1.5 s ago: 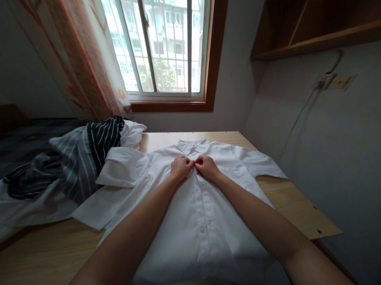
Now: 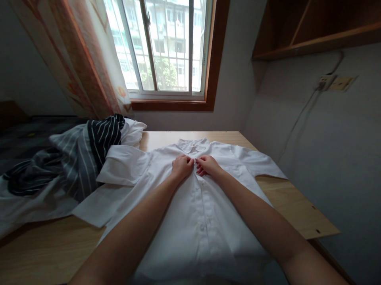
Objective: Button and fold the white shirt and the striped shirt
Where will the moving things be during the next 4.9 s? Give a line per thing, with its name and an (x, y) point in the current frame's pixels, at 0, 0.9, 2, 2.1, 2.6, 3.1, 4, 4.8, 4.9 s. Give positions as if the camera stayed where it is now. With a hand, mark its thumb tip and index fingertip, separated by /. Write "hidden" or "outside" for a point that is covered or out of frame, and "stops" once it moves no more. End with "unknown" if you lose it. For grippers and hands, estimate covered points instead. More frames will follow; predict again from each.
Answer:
left hand: (192, 160)/(192, 166) (193, 162)/(192, 165) (189, 160)/(191, 157) (189, 158)/(191, 157) (194, 153)/(190, 155) (194, 151)/(190, 154) (189, 152)/(193, 146) (186, 167)/(185, 159) (187, 165)/(184, 158)
right hand: (194, 159)/(196, 163) (196, 160)/(196, 165) (197, 164)/(200, 155) (197, 164)/(199, 156) (197, 165)/(194, 159) (194, 167)/(191, 161) (194, 166)/(192, 159) (202, 163)/(205, 156) (201, 161)/(204, 155)

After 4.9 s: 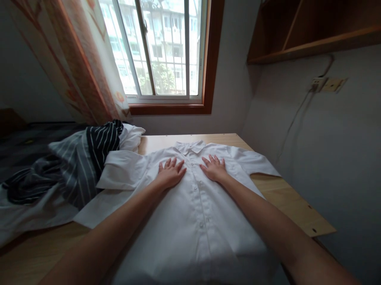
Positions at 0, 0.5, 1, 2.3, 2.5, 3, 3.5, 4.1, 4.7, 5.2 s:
white button-up shirt: (196, 202) (195, 192) (195, 189) (196, 194) stops
left hand: (185, 169)/(183, 161) (184, 160)/(182, 153) (179, 155)/(176, 150) (189, 170)/(191, 170) (189, 171)/(192, 170) (190, 171)/(193, 170) (190, 170)/(194, 170) (191, 172)/(197, 168) (192, 173)/(199, 168) (192, 172)/(194, 171)
right hand: (200, 164)/(203, 158) (198, 156)/(201, 151) (200, 153)/(203, 148) (200, 167)/(196, 167) (196, 170)/(197, 168) (197, 170)/(198, 169) (197, 169)/(198, 170) (198, 168)/(199, 169) (201, 170)/(201, 170) (197, 168)/(197, 170)

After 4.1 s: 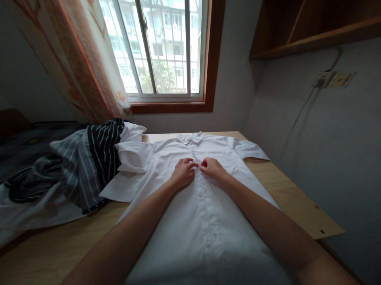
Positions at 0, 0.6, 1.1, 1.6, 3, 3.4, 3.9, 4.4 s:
left hand: (192, 171)/(198, 166) (193, 172)/(200, 166) (194, 171)/(196, 169) (194, 170)/(195, 170) stops

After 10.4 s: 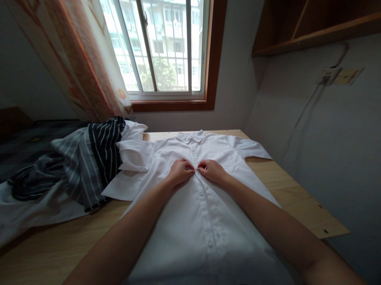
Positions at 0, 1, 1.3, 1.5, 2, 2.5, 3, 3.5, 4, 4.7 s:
left hand: (193, 170)/(194, 171) (193, 169)/(195, 169) (193, 169)/(195, 169) (193, 167)/(196, 168) (194, 166)/(194, 165) (196, 163)/(194, 167) (194, 166)/(193, 168) (194, 166)/(193, 168) (194, 166)/(190, 162) (196, 167)/(191, 163)

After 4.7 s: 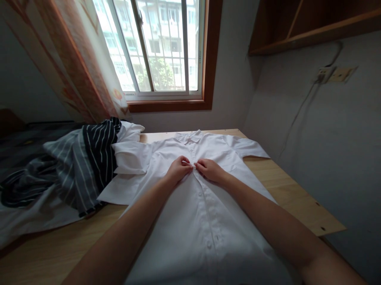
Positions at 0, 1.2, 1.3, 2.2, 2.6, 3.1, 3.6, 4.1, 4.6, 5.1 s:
left hand: (194, 168)/(189, 164) (187, 166)/(191, 164) (188, 166)/(194, 163) (191, 171)/(196, 164) (191, 171)/(197, 164) (192, 169)/(198, 170) (194, 172)/(200, 173) (190, 171)/(196, 172) (196, 170)/(195, 165) (186, 165)/(180, 159)
right hand: (196, 165)/(198, 172) (200, 164)/(199, 169) (200, 164)/(199, 169) (200, 165)/(196, 160) unknown

